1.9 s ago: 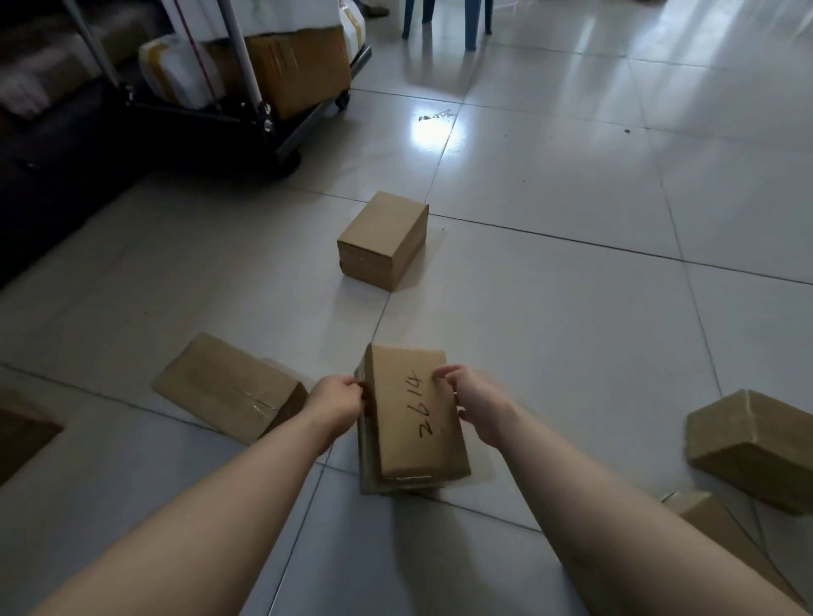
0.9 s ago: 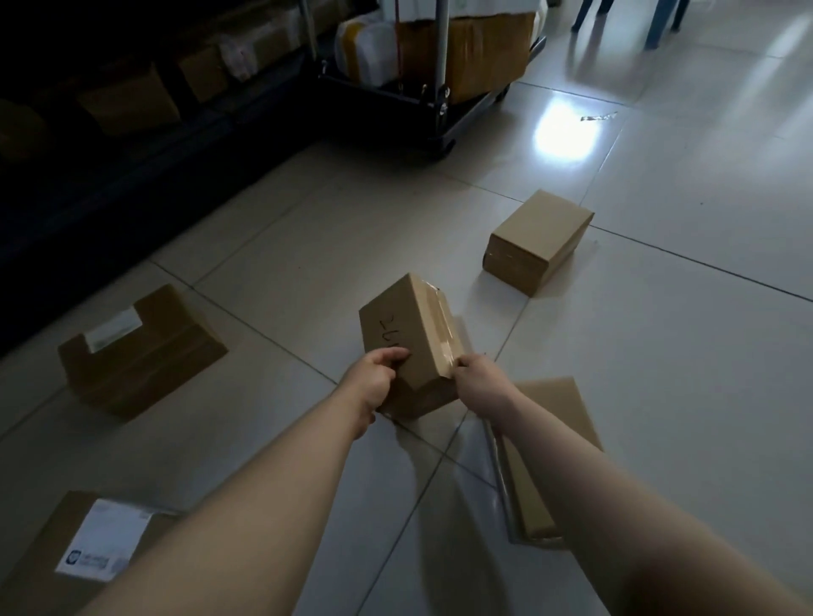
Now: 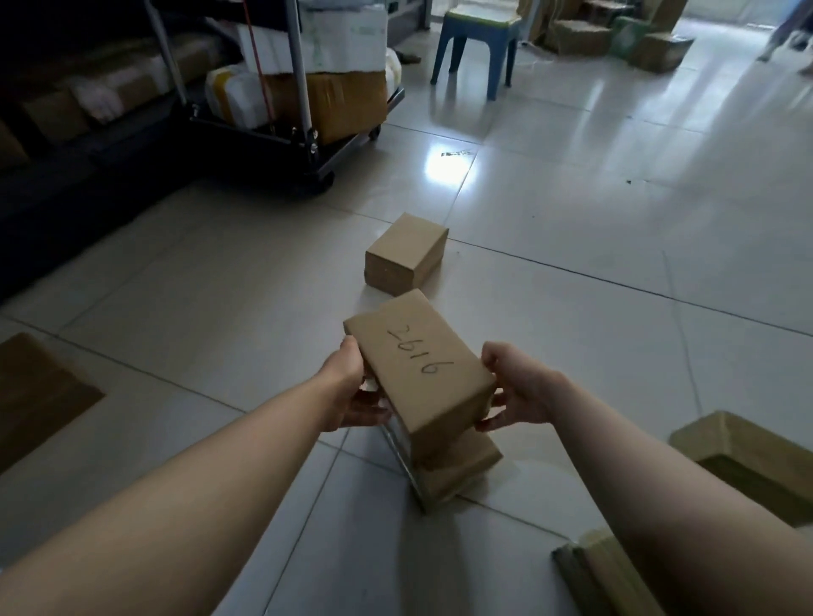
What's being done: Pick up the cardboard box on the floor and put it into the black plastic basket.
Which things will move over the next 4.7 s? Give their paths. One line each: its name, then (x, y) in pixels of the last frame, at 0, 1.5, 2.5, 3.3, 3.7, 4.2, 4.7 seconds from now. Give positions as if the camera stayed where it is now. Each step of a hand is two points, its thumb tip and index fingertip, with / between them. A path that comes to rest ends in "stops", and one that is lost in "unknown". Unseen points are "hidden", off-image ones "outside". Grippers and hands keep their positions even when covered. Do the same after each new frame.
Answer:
cardboard box marked 2614: (455, 467) (427, 394) hidden hidden hidden hidden hidden
cardboard box marked 2616: (419, 368) (449, 337) hidden hidden hidden hidden hidden
left hand: (359, 345)/(377, 380) (386, 312)/(401, 335) unknown
right hand: (478, 369)/(480, 373) (501, 327)/(476, 337) unknown

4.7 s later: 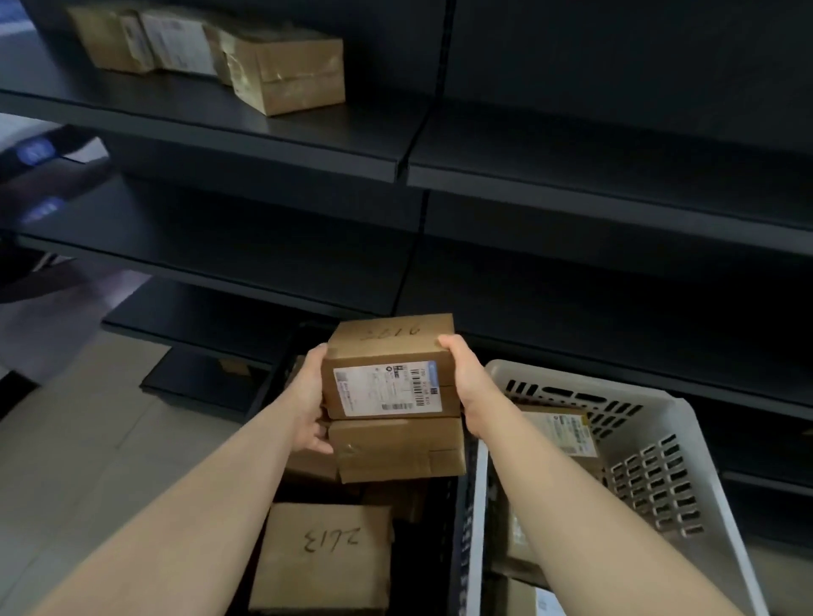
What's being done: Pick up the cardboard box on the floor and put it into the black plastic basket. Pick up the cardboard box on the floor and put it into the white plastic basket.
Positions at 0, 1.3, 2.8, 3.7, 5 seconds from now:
cardboard box marked 2614: (396, 448) (381, 468) (392, 443) stops
cardboard box marked 2616: (390, 366) (370, 398) outside hidden hidden
left hand: (330, 342)/(351, 386) (323, 375)/(345, 401) (307, 546)/(309, 536) unknown
right hand: (439, 338)/(419, 365) (425, 385)/(426, 399) outside unknown

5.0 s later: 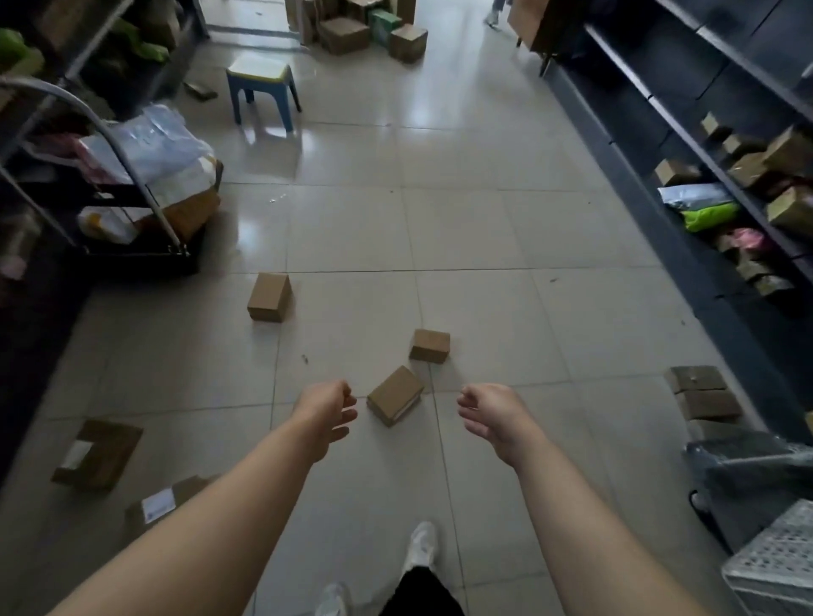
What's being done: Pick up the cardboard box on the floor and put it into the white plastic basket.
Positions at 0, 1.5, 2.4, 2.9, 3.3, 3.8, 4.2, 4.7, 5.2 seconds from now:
cardboard box with large shipping label: (395, 395) (384, 373) (381, 387) (336, 319) (224, 306) outside hidden hidden hidden
left hand: (347, 392)/(355, 395) (354, 376)/(360, 376) (344, 375)/(357, 384) (294, 321)/(304, 319) (146, 322)/(174, 324) outside unknown
right hand: (462, 396)/(463, 394) (404, 353)/(399, 358) (405, 356)/(399, 370) (363, 280)/(353, 292) (256, 220)/(248, 248) outside unknown

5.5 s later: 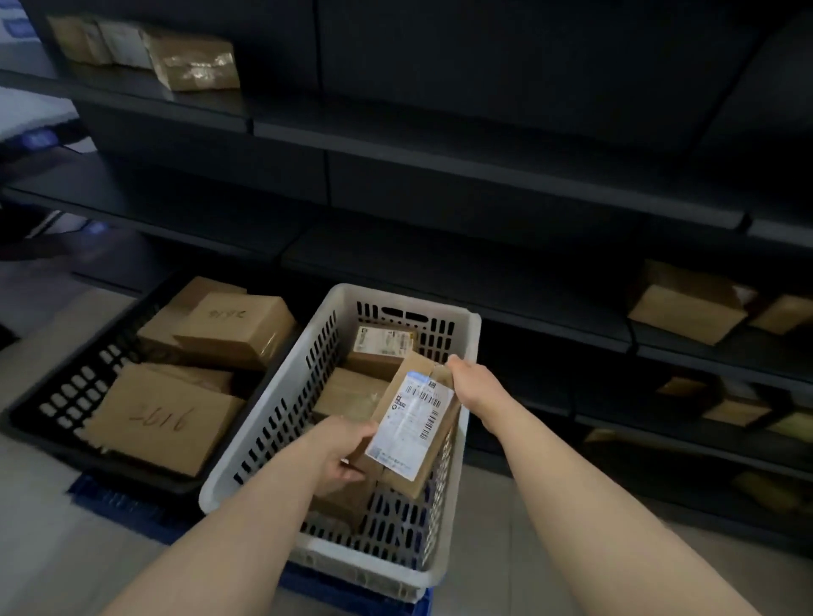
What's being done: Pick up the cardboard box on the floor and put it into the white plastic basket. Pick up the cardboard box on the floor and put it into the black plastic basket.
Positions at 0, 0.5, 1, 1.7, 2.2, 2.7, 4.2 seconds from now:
cardboard box with large shipping label: (409, 423) (423, 423) (409, 453) (409, 453) hidden hidden hidden
taped brown box with small label: (661, 599) (661, 599) (661, 599) (661, 599) (661, 599) (661, 599) outside
left hand: (382, 429)/(384, 441) (394, 425)/(388, 438) (391, 412)/(393, 421) (651, 506)/(663, 513) outside (705, 610)/outside (659, 596)/(667, 603)
right hand: (453, 356)/(441, 374) (446, 350)/(437, 369) (449, 384)/(443, 395) outside/(767, 595) outside outside outside

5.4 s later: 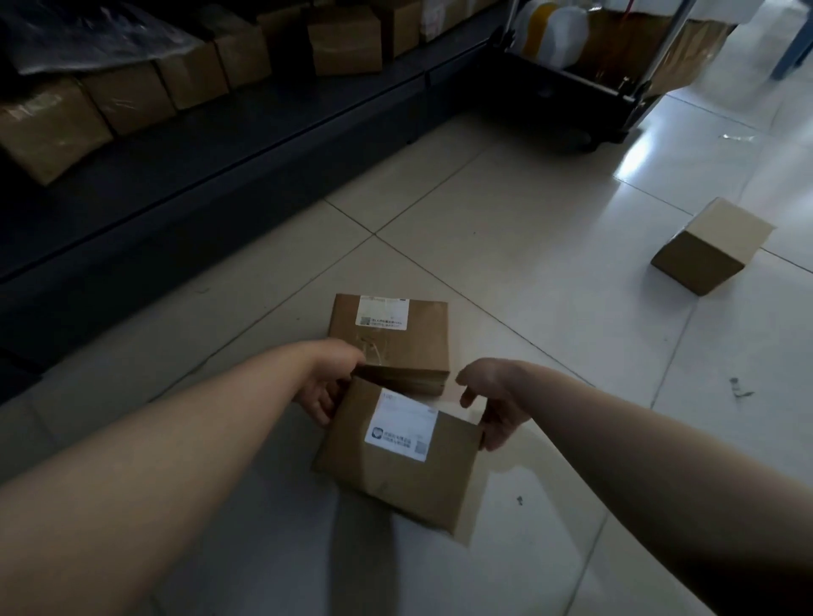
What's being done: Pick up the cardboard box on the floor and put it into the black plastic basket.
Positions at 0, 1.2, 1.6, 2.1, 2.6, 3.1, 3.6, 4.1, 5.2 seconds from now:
taped brown box with small label: (389, 340) (389, 340) (389, 340) (377, 312) (218, 110) hidden hidden hidden hidden
cardboard box marked 2617: (399, 451) (400, 264) (390, 281) (381, 235) outside hidden hidden hidden hidden
left hand: (366, 367)/(361, 396) (325, 258)/(334, 233) (325, 246)/(345, 267) (327, 234)/(349, 249) outside unknown
right hand: (463, 382)/(466, 406) (476, 274)/(472, 261) (453, 278)/(456, 291) (433, 245)/(415, 258) outside unknown

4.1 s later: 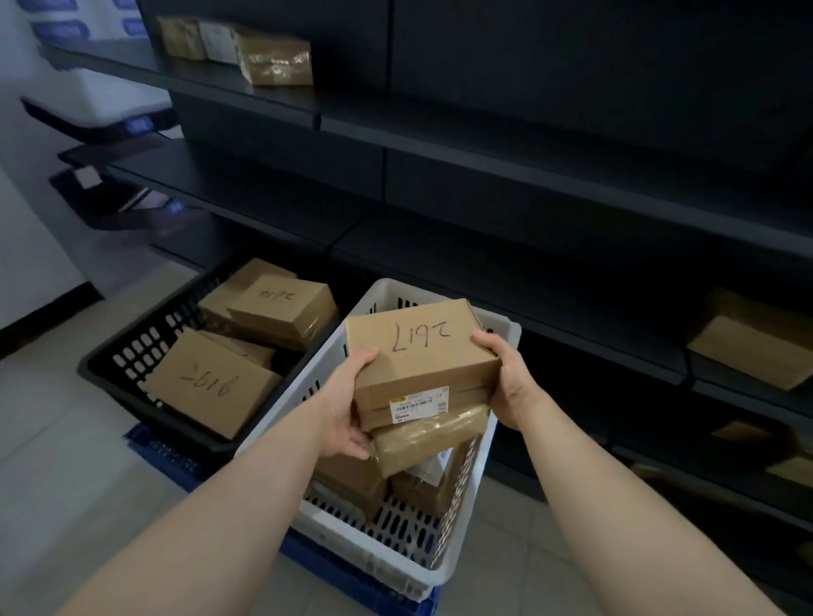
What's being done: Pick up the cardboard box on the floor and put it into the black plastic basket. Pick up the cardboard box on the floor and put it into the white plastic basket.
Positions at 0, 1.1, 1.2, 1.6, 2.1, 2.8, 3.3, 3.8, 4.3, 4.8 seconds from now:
taped brown box with small label: (429, 439) (453, 456) (453, 456) (453, 456) (453, 456) (453, 456) (453, 456) hidden hidden hidden
cardboard box marked 2617: (420, 359) (190, 228) (173, 222) (181, 225) (191, 239) (165, 223) (159, 254) hidden hidden hidden
left hand: (380, 352)/(388, 393) (166, 235)/(178, 263) (159, 235)/(171, 263) (188, 254)/(191, 274) (199, 273)/(206, 295) (207, 265)/(215, 286) (369, 325)/(380, 343) outside unknown
right hand: (471, 333)/(452, 349) (259, 219)/(253, 231) (244, 213)/(243, 224) (246, 215)/(250, 217) (262, 242)/(268, 235) (268, 238)/(281, 235) (445, 368)/(459, 352) unknown

